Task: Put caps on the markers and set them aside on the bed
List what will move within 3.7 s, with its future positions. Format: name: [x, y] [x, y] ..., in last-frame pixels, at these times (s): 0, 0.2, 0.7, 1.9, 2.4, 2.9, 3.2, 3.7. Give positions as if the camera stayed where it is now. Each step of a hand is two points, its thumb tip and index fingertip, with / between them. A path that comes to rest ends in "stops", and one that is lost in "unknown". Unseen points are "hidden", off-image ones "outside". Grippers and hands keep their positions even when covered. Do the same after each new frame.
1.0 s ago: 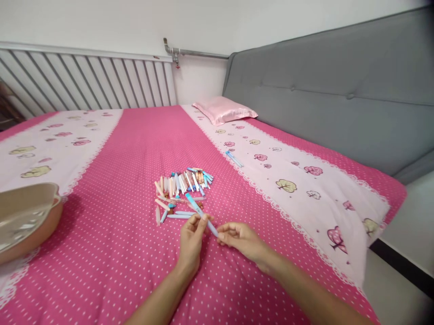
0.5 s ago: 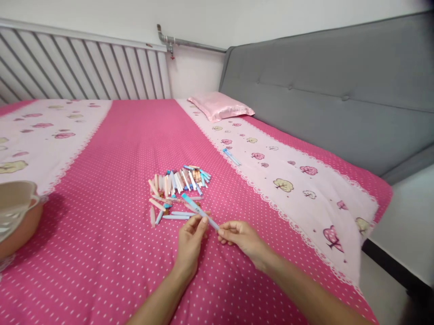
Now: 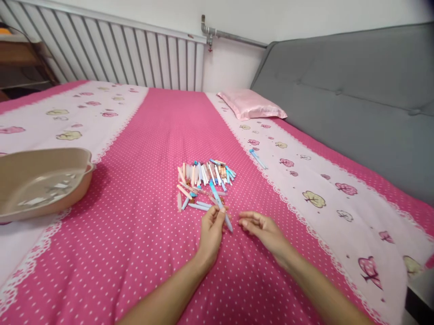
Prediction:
light blue marker: [221, 206] [222, 208] [217, 205] [222, 201] [231, 202] [220, 197] [194, 191] [189, 188]
small blue marker cap: hidden hidden hidden [229, 172] [235, 177] [219, 177] [180, 171] [174, 168]
left hand: [227, 209]/[229, 213] [227, 210]/[228, 217] [222, 208]/[226, 215] [226, 216]/[231, 223] [233, 221]/[236, 223] [223, 212]/[226, 208] [202, 203]/[203, 198] [198, 197]/[196, 194]
right hand: [240, 220]/[238, 215] [234, 203]/[233, 197] [222, 182]/[217, 178] [234, 175]/[227, 170] [240, 181]/[232, 175] [236, 190]/[228, 177] [211, 214]/[209, 209] [202, 212]/[204, 211]

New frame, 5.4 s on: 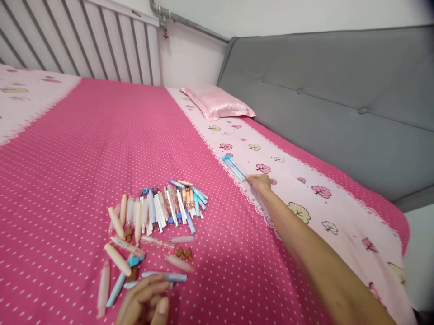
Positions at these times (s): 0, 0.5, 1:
right hand: [247, 175]/[249, 179] [246, 176]/[248, 179] [275, 201]/[275, 204]

